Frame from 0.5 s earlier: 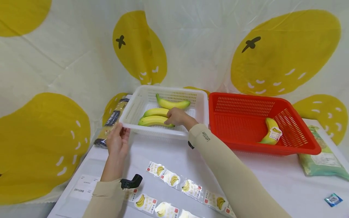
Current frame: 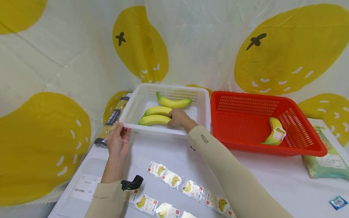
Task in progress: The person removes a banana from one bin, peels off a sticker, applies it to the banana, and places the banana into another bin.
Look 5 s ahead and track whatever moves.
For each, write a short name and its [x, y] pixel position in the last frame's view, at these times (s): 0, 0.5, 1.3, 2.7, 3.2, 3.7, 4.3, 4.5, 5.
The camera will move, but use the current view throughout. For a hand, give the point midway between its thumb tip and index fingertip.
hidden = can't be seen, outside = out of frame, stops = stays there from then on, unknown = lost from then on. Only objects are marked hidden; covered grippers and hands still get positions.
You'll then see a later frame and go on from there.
yellow banana: [156, 120] [156, 120] [156, 115] [200, 152] [208, 166] [208, 168] [207, 168] [207, 167] [208, 165]
left hand: [125, 121] [124, 121] [123, 121] [124, 123] [124, 123] [125, 123] [121, 127] [127, 131] [147, 163]
right hand: [171, 123] [173, 125] [173, 117] [216, 157] [223, 172] stops

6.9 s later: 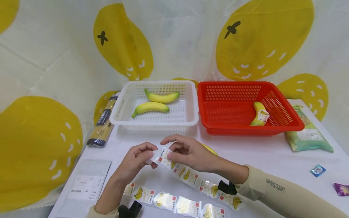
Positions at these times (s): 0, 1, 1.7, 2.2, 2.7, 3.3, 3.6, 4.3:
strip of banana stickers: [189, 176] [189, 178] [187, 184] [183, 185] [181, 182] [180, 184] [179, 184] [172, 194]
banana sticker: [167, 159] [168, 169] [179, 154] [175, 153] [176, 151] [174, 149] [174, 151] [191, 139]
left hand: [159, 154] [160, 160] [153, 163] [152, 166] [156, 155] [170, 164] [170, 164] [160, 175]
right hand: [167, 153] [170, 165] [187, 150] [186, 149] [186, 146] [182, 146] [184, 146] [199, 134]

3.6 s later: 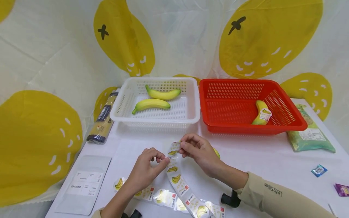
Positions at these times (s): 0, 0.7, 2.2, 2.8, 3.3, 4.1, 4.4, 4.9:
yellow banana: [215, 153] [215, 153] [215, 153] [215, 153] [215, 153] [198, 148] stops
strip of banana stickers: [179, 183] [172, 192] stops
banana sticker: [174, 149] [192, 137] [201, 159] [201, 159] [198, 146] stops
left hand: [171, 162] [160, 173] [195, 152] [197, 154] [193, 145] [191, 144] [192, 142] [192, 146]
right hand: [185, 144] [201, 132] [199, 152] [201, 152] [210, 155] [212, 148] [207, 146] [204, 149]

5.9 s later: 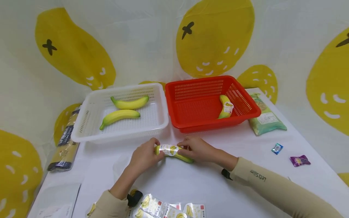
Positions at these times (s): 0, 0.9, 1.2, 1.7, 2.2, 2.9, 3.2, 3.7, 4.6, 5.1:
yellow banana: [172, 151] [173, 154] [173, 153] [173, 154] [172, 153] [188, 135] [194, 108] [204, 93] [211, 103] [212, 103]
banana sticker: [169, 150] [168, 153] [168, 152] [168, 152] [169, 152] [182, 134] [186, 108] [197, 94] [207, 104] [208, 105]
left hand: [164, 151] [165, 155] [165, 155] [165, 155] [165, 155] [179, 138] [185, 113] [199, 101] [213, 113] [214, 114]
right hand: [181, 151] [205, 129] [248, 98] [264, 103] [262, 105] [262, 106] stops

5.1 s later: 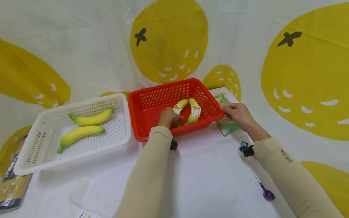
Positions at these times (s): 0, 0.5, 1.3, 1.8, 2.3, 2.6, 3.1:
yellow banana: [178, 108] [178, 111] [174, 115] stops
left hand: [182, 119] [175, 112] [30, 176] [23, 166] [23, 165] stops
right hand: [225, 108] [224, 108] [225, 108] [226, 107] [225, 107] [209, 95] [108, 94]

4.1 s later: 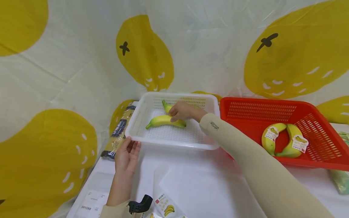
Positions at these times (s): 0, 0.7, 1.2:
yellow banana: [165, 121] [167, 121] [168, 111]

